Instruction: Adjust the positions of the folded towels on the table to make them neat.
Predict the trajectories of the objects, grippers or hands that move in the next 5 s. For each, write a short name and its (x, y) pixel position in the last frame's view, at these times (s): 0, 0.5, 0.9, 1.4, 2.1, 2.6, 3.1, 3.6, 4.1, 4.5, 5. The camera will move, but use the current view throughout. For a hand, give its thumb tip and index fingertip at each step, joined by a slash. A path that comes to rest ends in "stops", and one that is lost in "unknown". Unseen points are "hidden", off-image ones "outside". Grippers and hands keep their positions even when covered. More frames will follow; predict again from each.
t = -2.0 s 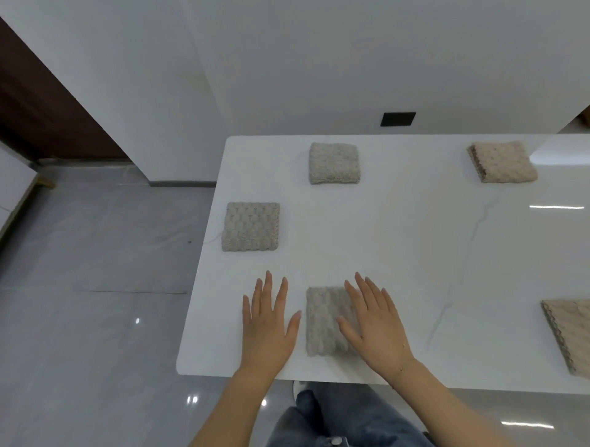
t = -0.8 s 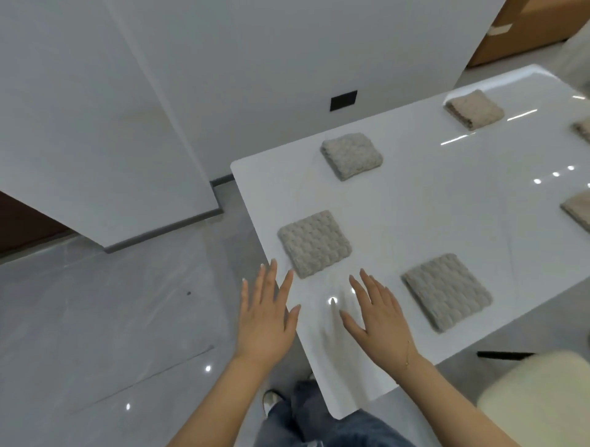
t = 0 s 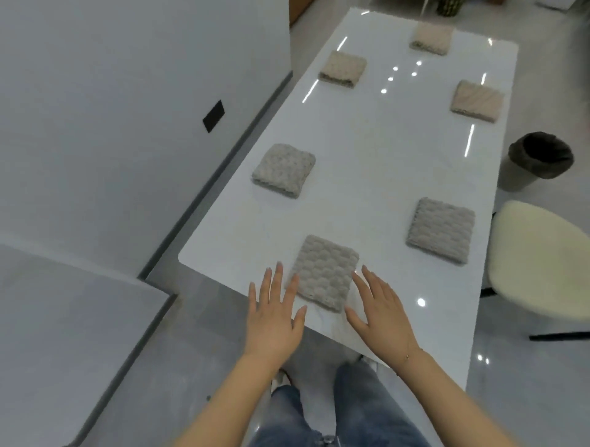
folded gray towel: (324, 272) (324, 272) (324, 272) (318, 273) (325, 256) (322, 279) (322, 280) (323, 277) (324, 272) stops
left hand: (300, 307)/(290, 278) (300, 273)/(296, 245) (302, 254)/(306, 230) (297, 229)/(306, 221) (308, 250)/(311, 255) (312, 253)/(307, 249) (312, 248)/(309, 253) (303, 264)/(294, 257) (292, 275)/(287, 274) (294, 273)/(290, 275) (293, 268)/(291, 267)
right hand: (347, 305)/(353, 271) (342, 275)/(348, 255) (332, 250)/(340, 237) (325, 252)/(337, 256) (336, 252)/(344, 250) (347, 271)/(360, 272) (347, 260)/(350, 257) (352, 283)/(360, 283) (345, 294)/(347, 292) (346, 288)/(351, 283) (348, 290)/(351, 285)

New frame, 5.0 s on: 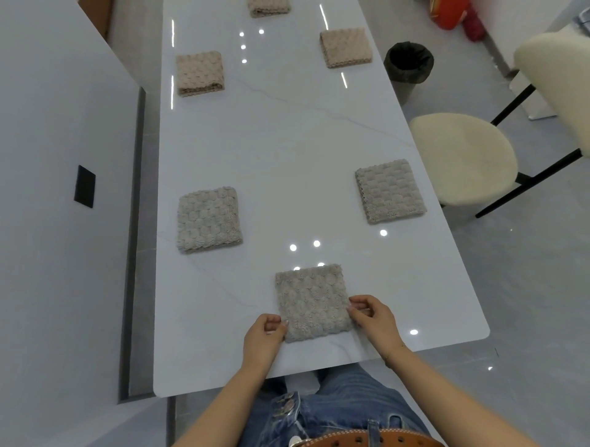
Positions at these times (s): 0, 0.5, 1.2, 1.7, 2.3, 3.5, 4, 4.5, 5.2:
left hand: (286, 322)/(282, 322) (285, 301)/(270, 280) (299, 306)/(289, 279) (260, 302)/(257, 270) (194, 312)/(199, 277) (142, 217)/(167, 195) (174, 197)/(201, 177) (211, 200)/(242, 198) (223, 222)/(231, 218)
right hand: (349, 308)/(348, 300) (344, 296)/(351, 274) (324, 301)/(330, 276) (298, 298)/(310, 273) (229, 325)/(258, 301) (141, 251)/(188, 251) (178, 237)/(222, 242) (205, 238)/(234, 248) (211, 236)/(234, 246)

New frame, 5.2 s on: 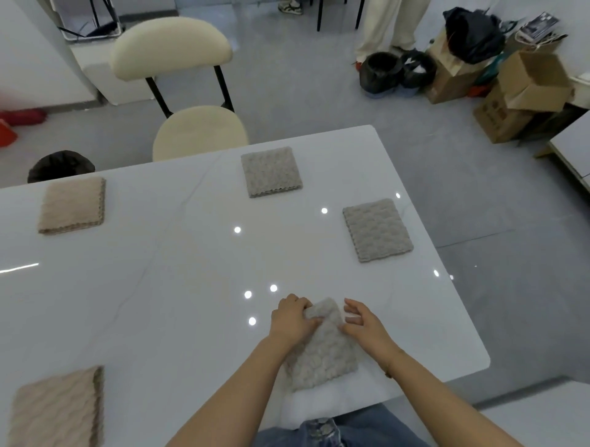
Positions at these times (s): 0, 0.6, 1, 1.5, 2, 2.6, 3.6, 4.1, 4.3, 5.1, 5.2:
folded gray towel: (322, 346) (333, 300) (328, 319) (328, 352) (321, 356) (320, 359) (316, 350) stops
left hand: (321, 315)/(312, 311) (328, 299)/(316, 286) (309, 328)/(303, 309) (307, 337)/(297, 333) (293, 342)/(285, 340) (296, 365)/(297, 367) (290, 338)/(281, 323) (310, 345)/(302, 317) (298, 352)/(287, 320) (297, 366)/(286, 337) (306, 369)/(294, 331)
right hand: (340, 325)/(343, 301) (349, 304)/(330, 313) (340, 305)/(328, 297) (330, 331)/(328, 319) (338, 342)/(344, 314) (340, 355)/(336, 346) (345, 325)/(345, 316) (328, 347)/(329, 316) (343, 348)/(343, 320) (341, 355)/(340, 334) (343, 356)/(342, 335)

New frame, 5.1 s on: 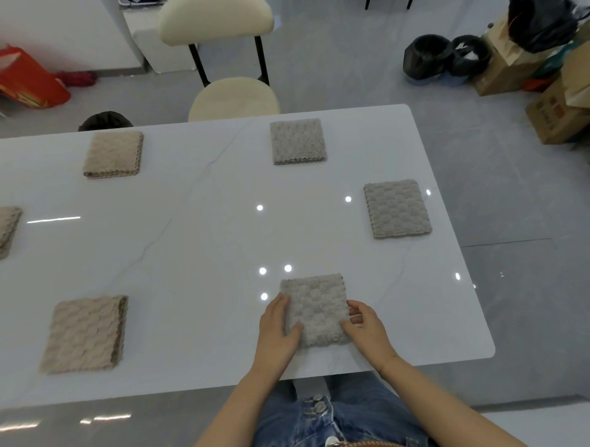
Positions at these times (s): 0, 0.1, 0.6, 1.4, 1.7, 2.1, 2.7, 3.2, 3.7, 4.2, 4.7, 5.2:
folded beige towel: (85, 334) (85, 334) (85, 334) (85, 334) (85, 334) (85, 334) (85, 334) (85, 334) (85, 334) (66, 335) (49, 307) (70, 325)
left hand: (298, 320)/(292, 294) (307, 323)/(300, 290) (316, 325)/(303, 289) (294, 321)/(277, 296) (249, 337)/(231, 306) (131, 376)/(111, 340) (45, 343)/(41, 314) (43, 350)/(56, 319) (37, 317)/(46, 310) (43, 308)/(44, 308) outside (21, 364)/(24, 359)
right hand: (343, 320)/(344, 302) (344, 321)/(346, 302) (341, 317)/(346, 288) (326, 314)/(327, 281) (290, 321)/(290, 287) (184, 362)/(190, 321) (95, 331)/(108, 297) (81, 344)/(102, 310) (86, 343)/(113, 321) (87, 328)/(85, 333) (74, 284)/(61, 296) (76, 334)/(96, 315)

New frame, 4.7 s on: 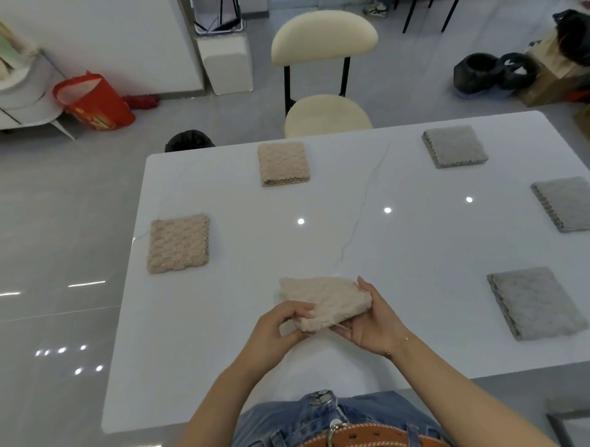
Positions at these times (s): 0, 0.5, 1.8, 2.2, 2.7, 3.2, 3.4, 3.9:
folded beige towel: (325, 301) (310, 322) (309, 331) (311, 328) (309, 326) (310, 330) stops
left hand: (311, 331)/(313, 318) (287, 361)/(294, 355) (281, 307)/(280, 310) (283, 300)/(279, 304) (279, 347)/(273, 350) (285, 360)/(286, 367) (283, 360)/(284, 367) (306, 333)/(300, 309)
right hand: (354, 278)/(326, 291) (332, 329)/(331, 312) (324, 318)/(326, 316) (332, 309)/(326, 307) (342, 329)/(347, 320) (340, 358)/(346, 353) (340, 358)/(345, 355) (320, 330)/(322, 310)

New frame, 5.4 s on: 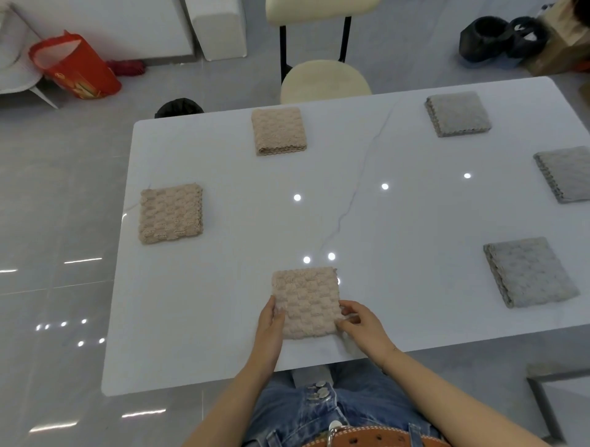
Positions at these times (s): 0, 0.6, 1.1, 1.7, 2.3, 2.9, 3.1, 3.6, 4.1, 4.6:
left hand: (283, 307)/(279, 293) (268, 309)/(257, 274) (255, 333)/(238, 294) (214, 351)/(189, 316) (47, 358)/(41, 316) (25, 297)/(32, 257) (27, 264)/(45, 227) (24, 198)/(52, 168) (76, 178)/(119, 160) (148, 182)/(161, 182)
right hand: (337, 320)/(337, 302) (322, 312)/(339, 280) (301, 327)/(313, 287) (254, 354)/(267, 302) (74, 367)/(110, 319) (66, 314)/(102, 282) (74, 288)/(114, 260) (27, 238)/(82, 234) (83, 214)/(132, 219) (135, 216)/(164, 222)

